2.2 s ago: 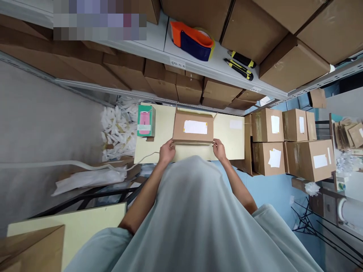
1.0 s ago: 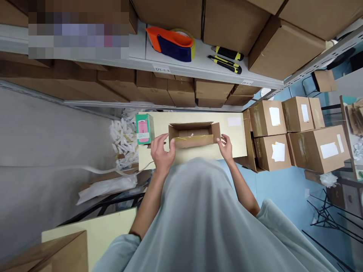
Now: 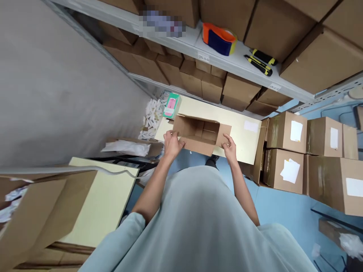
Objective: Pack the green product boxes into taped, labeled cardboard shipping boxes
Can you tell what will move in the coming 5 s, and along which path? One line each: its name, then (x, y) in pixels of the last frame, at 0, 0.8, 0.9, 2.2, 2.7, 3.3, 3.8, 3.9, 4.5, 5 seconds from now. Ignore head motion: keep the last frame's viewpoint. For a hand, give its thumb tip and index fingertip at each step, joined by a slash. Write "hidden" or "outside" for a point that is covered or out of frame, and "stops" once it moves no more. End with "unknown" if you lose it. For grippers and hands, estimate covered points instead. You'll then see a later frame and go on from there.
small brown cardboard shipping box: (200, 134) (6, 264) outside outside stops
crumpled white paper piece: hidden hidden hidden outside outside (30, 234) (3, 251) stops
crumpled white paper piece: hidden hidden hidden hidden hidden hidden hidden outside (21, 246) (52, 242)
left hand: (183, 142)/(180, 134) (76, 242)/(48, 250) (65, 254)/(38, 266) outside (15, 254)/(21, 240) (39, 245)/(45, 234) outside outside outside (17, 267)/(4, 263)
right hand: (222, 142)/(221, 134) (85, 196)/(85, 188) (65, 205)/(70, 198) outside outside/(14, 243) (36, 230)/(54, 226) outside outside outside (40, 233)/(46, 229)

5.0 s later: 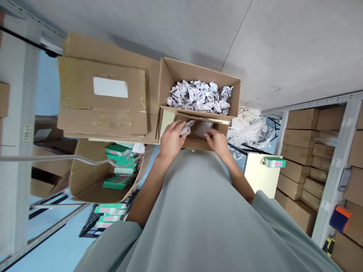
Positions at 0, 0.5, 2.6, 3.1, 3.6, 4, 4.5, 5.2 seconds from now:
small brown cardboard shipping box: (198, 133) (197, 136) (268, 196) stops
green and pink product box: (275, 162) (275, 162) (275, 163) (278, 166) (284, 209) (268, 196) (261, 191) (268, 198)
crumpled white paper piece: (203, 128) (204, 131) (264, 196) (264, 196) hidden hidden hidden hidden
crumpled white paper piece: (187, 128) (186, 129) (259, 180) (259, 180) hidden hidden hidden hidden
left hand: (186, 132)/(187, 122) (172, 135)/(172, 136) (264, 171)/(267, 156) (273, 171)/(272, 162) (275, 194)/(282, 191) (264, 184)/(269, 184) (262, 186)/(263, 185) (268, 182)/(266, 179)
right hand: (206, 135)/(205, 134) (224, 143)/(224, 143) (274, 226)/(267, 222) (281, 224)/(275, 221) (280, 223)/(294, 222) (262, 208)/(268, 203) (261, 194)/(263, 193) (264, 216)/(261, 215)

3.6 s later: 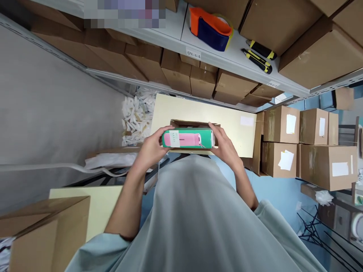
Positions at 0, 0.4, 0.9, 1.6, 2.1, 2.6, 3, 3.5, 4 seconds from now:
small brown cardboard shipping box: (192, 137) (192, 137) (192, 137) (194, 136) (190, 149) (109, 232) outside outside outside
green and pink product box: (188, 139) (195, 134) (195, 136) (197, 135) (192, 149) (114, 227) outside outside outside
left hand: (171, 145)/(173, 128) (177, 141)/(182, 127) (184, 139)/(189, 131) (170, 138)/(168, 138) (163, 154)/(163, 154) (92, 260)/(99, 255) outside outside outside
right hand: (210, 144)/(207, 123) (210, 142)/(207, 132) (200, 135)/(201, 130) (218, 142)/(218, 144) (215, 151)/(214, 152) (147, 198)/(152, 195) (78, 253)/(88, 247) (56, 259)/(70, 250) outside

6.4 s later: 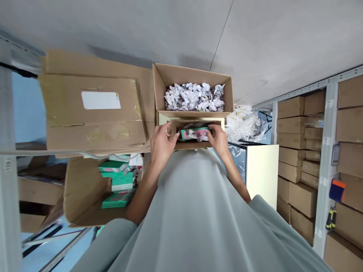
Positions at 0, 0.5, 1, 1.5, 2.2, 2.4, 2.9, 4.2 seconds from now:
small brown cardboard shipping box: (194, 135) (195, 136) (235, 161) (271, 188) (274, 190) stops
green and pink product box: (195, 134) (196, 135) (233, 162) (265, 187) (268, 184) stops
crumpled white paper piece: (202, 136) (204, 141) (237, 170) (268, 196) (270, 192) hidden hidden hidden
crumpled white paper piece: (191, 134) (192, 140) (229, 162) (266, 187) (273, 188) hidden hidden hidden
left hand: (176, 134)/(171, 123) (171, 142)/(169, 142) (220, 155)/(218, 154) (266, 176)/(264, 174) (272, 191)/(269, 183) (271, 188)/(270, 180) (282, 181)/(281, 177) (282, 188)/(279, 181)
right hand: (206, 130)/(207, 126) (220, 142)/(220, 144) (246, 176)/(243, 176) (270, 204)/(267, 203) (265, 199)/(268, 196) (270, 199)/(270, 196) stops

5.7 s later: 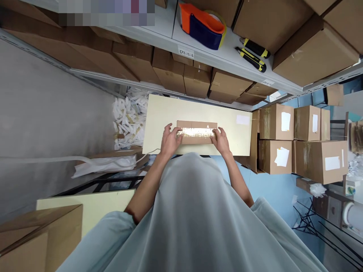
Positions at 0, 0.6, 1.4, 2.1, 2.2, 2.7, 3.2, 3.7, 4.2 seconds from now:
orange and blue tape dispenser: (203, 26) (203, 26) (203, 26) (201, 25) (202, 26) (184, 106) (180, 120) (173, 130) (174, 134)
left hand: (181, 135)/(182, 131) (181, 131)/(181, 129) (178, 104)/(183, 102) (169, 68)/(180, 66) (170, 75)/(179, 71) (172, 126)/(174, 121) (160, 140)/(165, 134) (119, 134)/(132, 128) (129, 137)/(140, 139)
right hand: (212, 137)/(212, 132) (212, 133)/(211, 131) (213, 103)/(211, 99) (203, 39)/(207, 27) (204, 38)/(207, 25) (176, 118)/(180, 111) (162, 136)/(169, 129) (166, 147)/(169, 138) (180, 147)/(179, 141)

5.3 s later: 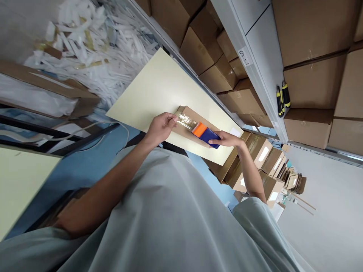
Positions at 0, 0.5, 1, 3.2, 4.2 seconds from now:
orange and blue tape dispenser: (206, 135) (199, 131) (199, 131) (226, 143) (274, 61)
left hand: (179, 118)/(176, 120) (175, 115)/(172, 117) (175, 118)/(174, 117) (205, 132)/(203, 127) (212, 90)/(213, 87)
right hand: (207, 143)/(209, 143) (199, 139)/(204, 141) (197, 140)/(204, 141) (217, 147)/(217, 142) (259, 88)/(269, 78)

